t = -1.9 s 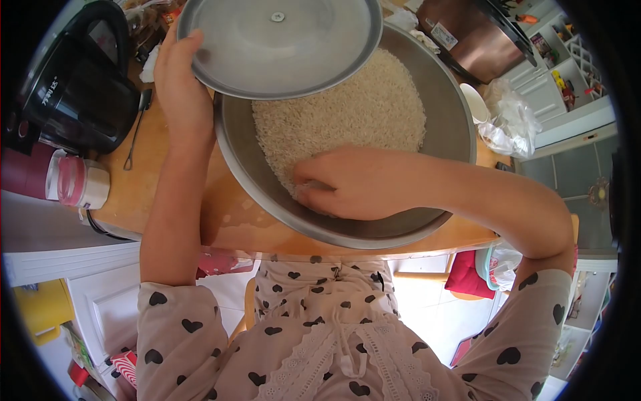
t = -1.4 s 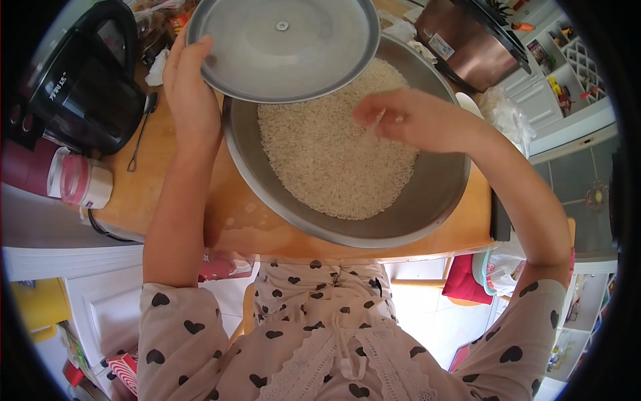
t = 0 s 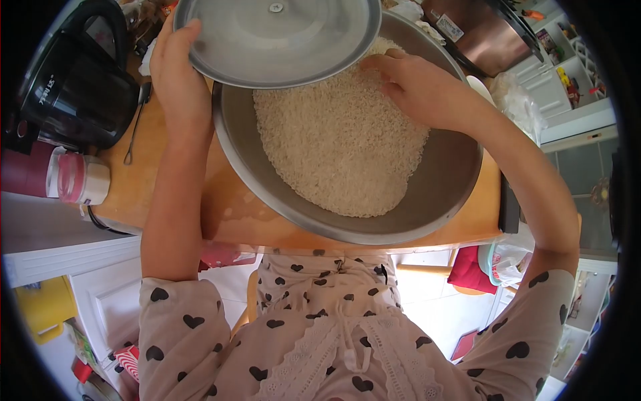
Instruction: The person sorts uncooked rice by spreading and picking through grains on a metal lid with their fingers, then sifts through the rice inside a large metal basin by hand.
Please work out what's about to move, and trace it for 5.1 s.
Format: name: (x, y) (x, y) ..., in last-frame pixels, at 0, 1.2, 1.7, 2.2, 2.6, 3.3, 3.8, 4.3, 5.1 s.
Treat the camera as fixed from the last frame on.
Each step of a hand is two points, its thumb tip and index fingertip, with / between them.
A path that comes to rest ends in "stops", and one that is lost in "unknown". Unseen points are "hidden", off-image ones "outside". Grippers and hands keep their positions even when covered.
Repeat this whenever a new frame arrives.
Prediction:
left hand: (192, 40)/(193, 24) (190, 23)/(195, 5) (181, 26)/(189, 9) (183, 25)/(191, 7) (182, 28)/(187, 13) (189, 23)/(196, 4) (186, 32)/(188, 11) (192, 23)/(197, 3) (185, 27)/(191, 9)
right hand: (383, 92)/(365, 75) (386, 88)/(367, 74) (345, 105)/(317, 94) (323, 153)/(296, 158) (375, 99)/(353, 92) (402, 109)/(372, 94) (413, 114)/(385, 116) (373, 96)/(356, 99) (362, 160)/(382, 146)

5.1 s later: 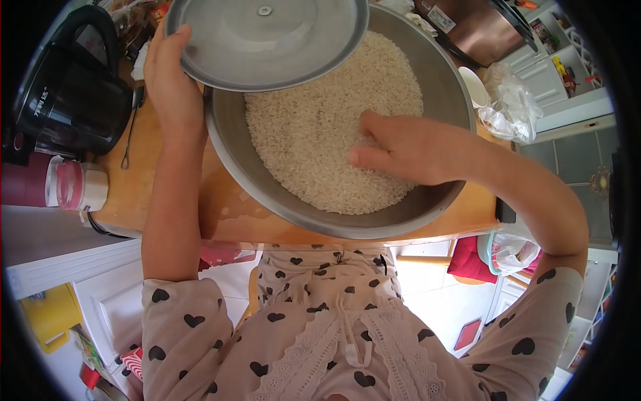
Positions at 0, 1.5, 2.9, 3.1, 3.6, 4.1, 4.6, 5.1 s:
round shallow metal lid: (266, 19) (301, 57) (298, 50) (298, 53) (299, 56) (295, 42) stops
left hand: (174, 32)/(180, 13) (211, 29)/(229, 9) (213, 30)/(224, 2) (215, 28)/outside (218, 31)/(233, 2) (206, 27)/outside stops
right hand: (355, 155)/(375, 139) outside (361, 195)/(353, 198) (395, 193)/(383, 195) outside (394, 121)/(384, 113) (377, 182)/(359, 179) (328, 193)/(336, 157)

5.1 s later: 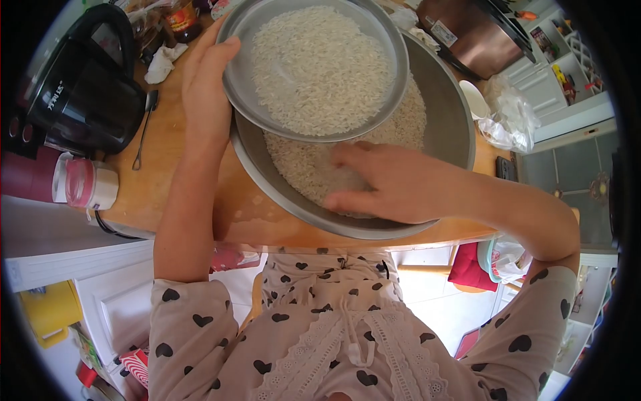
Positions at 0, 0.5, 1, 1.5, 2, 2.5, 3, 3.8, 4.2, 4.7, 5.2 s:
right hand: (339, 198)/(346, 165) (398, 200)/(392, 201) (302, 38)/(290, 47) (439, 46)/(421, 51) (328, 188)/(317, 165) (378, 161)/(390, 149) (345, 209)/(342, 210) outside/(297, 3) (404, 32)/(365, 28) (396, 132)/(394, 131) (394, 147)/(394, 141)

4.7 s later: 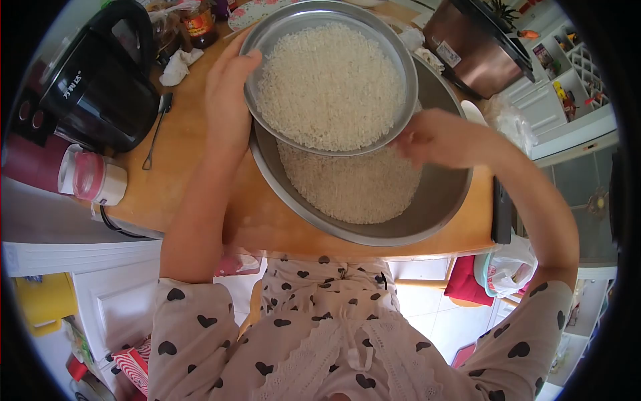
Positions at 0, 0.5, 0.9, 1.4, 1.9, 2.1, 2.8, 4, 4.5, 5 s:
right hand: (401, 148)/(399, 147) (399, 162)/(399, 157) (341, 206)/(354, 189) (400, 196)/(408, 208) outside/(360, 11) outside/(391, 2) (336, 194)/(348, 172) outside/(321, 9) outside/(385, 36) (372, 153)/(362, 139)

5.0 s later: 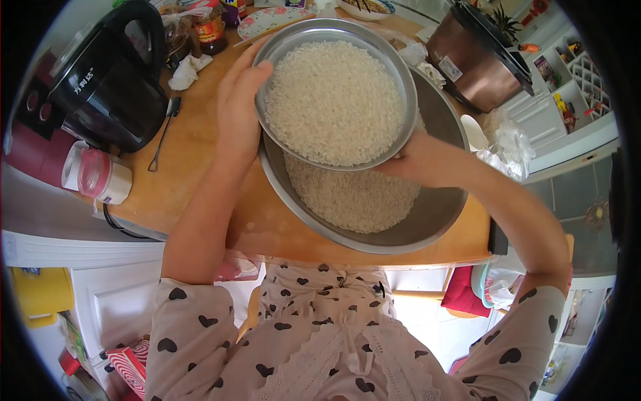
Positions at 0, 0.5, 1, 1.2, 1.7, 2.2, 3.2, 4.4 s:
right hand: (374, 165)/(365, 150) (402, 165)/(402, 155) (337, 219)/(338, 197) (354, 203)/(354, 222) (413, 129)/(414, 156) outside/(342, 27) (397, 157)/(397, 157) (336, 190)/(335, 211)

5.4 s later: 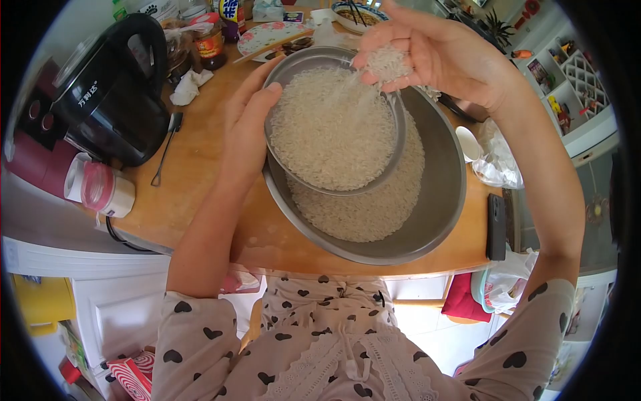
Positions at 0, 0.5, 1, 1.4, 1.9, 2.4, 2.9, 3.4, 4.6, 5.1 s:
right hand: (392, 3)/(364, 50) outside/(365, 29) (419, 179)/(409, 172) (342, 206)/(332, 183) (393, 195)/(400, 188) (327, 214)/(328, 222) (404, 177)/(416, 208) (350, 17)/(333, 54) (352, 75)/(330, 110) (407, 41)/(383, 74)

